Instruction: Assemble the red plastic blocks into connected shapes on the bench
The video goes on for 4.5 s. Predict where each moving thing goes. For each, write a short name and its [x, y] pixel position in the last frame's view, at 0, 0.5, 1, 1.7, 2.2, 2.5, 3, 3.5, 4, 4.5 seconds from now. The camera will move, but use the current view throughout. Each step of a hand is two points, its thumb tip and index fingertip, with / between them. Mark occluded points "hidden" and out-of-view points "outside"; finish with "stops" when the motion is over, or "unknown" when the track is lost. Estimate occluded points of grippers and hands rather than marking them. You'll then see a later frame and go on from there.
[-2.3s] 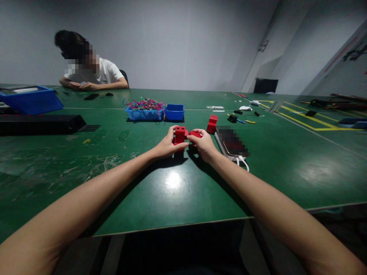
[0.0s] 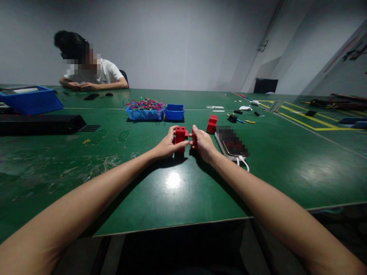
small red plastic insert block: [194, 139] [192, 138] [193, 134] [198, 133] [199, 131] [196, 134] stops
right hand: [191, 124]/[192, 132] [189, 131]/[190, 131] [185, 133]/[191, 132] [190, 131]/[197, 131] [189, 130]/[196, 129] [192, 124]/[194, 129] [191, 130]/[199, 127] [189, 132]/[194, 132] [189, 134]/[197, 130] [188, 133]/[194, 132]

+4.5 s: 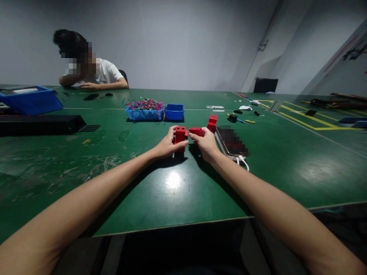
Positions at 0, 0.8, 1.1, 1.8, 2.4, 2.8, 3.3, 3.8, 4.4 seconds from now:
small red plastic insert block: [197, 133] [195, 134] [194, 135] [196, 134] [197, 132] [194, 133] [193, 134] [189, 134] [186, 136]
right hand: [188, 133]/[194, 131] [196, 125]/[191, 126] [195, 121]/[192, 129] [188, 130]/[193, 130] [197, 122]/[203, 127] [189, 127]/[196, 129] [192, 124]/[191, 129] [187, 126]/[188, 128] [185, 128]/[186, 126]

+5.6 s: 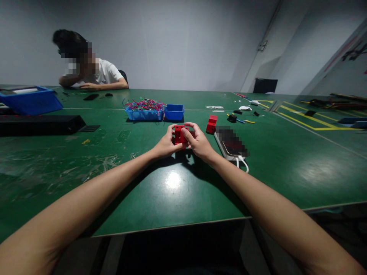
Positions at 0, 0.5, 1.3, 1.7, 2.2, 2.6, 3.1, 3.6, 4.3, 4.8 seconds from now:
right hand: [181, 129]/[183, 125] [180, 131]/[183, 126] [181, 132]/[181, 126] [192, 138]/[189, 132] [189, 144]/[186, 132] [188, 145]/[184, 135] [187, 144]/[184, 136] [187, 145]/[187, 134] stops

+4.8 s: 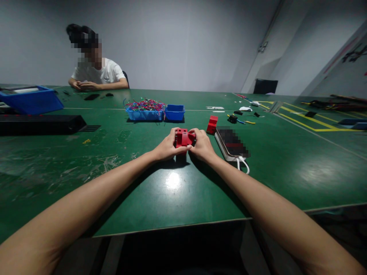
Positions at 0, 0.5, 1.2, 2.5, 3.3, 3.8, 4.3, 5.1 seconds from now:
right hand: [190, 145]/[188, 134] [189, 143]/[188, 132] [194, 141]/[192, 136] [196, 129]/[197, 132] [191, 128]/[195, 132] [189, 133]/[195, 133] [190, 133]/[197, 131] [196, 138]/[198, 130]

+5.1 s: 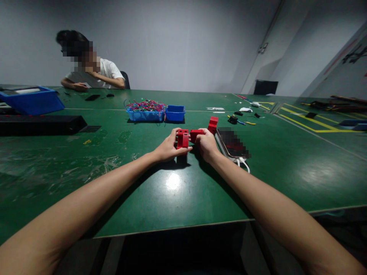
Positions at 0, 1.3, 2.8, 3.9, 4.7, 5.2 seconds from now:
left hand: [191, 150]/[184, 131] [192, 150]/[184, 131] [191, 149]/[183, 131] [191, 149]/[184, 131] [187, 141]/[175, 129] [188, 147]/[181, 126]
right hand: [195, 139]/[198, 131] [189, 133]/[190, 132] [195, 132]/[198, 130] [199, 123]/[195, 133] [195, 124]/[196, 126] [189, 138]/[184, 129]

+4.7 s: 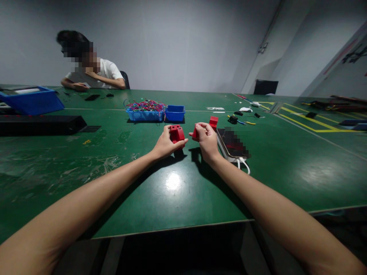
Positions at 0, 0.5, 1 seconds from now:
small red plastic insert block: [196, 134] [190, 133] [183, 139]
left hand: [187, 141]/[175, 128] [188, 147]/[181, 125] [189, 148]/[189, 135]
right hand: [196, 123]/[196, 125] [189, 137]/[184, 127] [175, 145]/[171, 137]

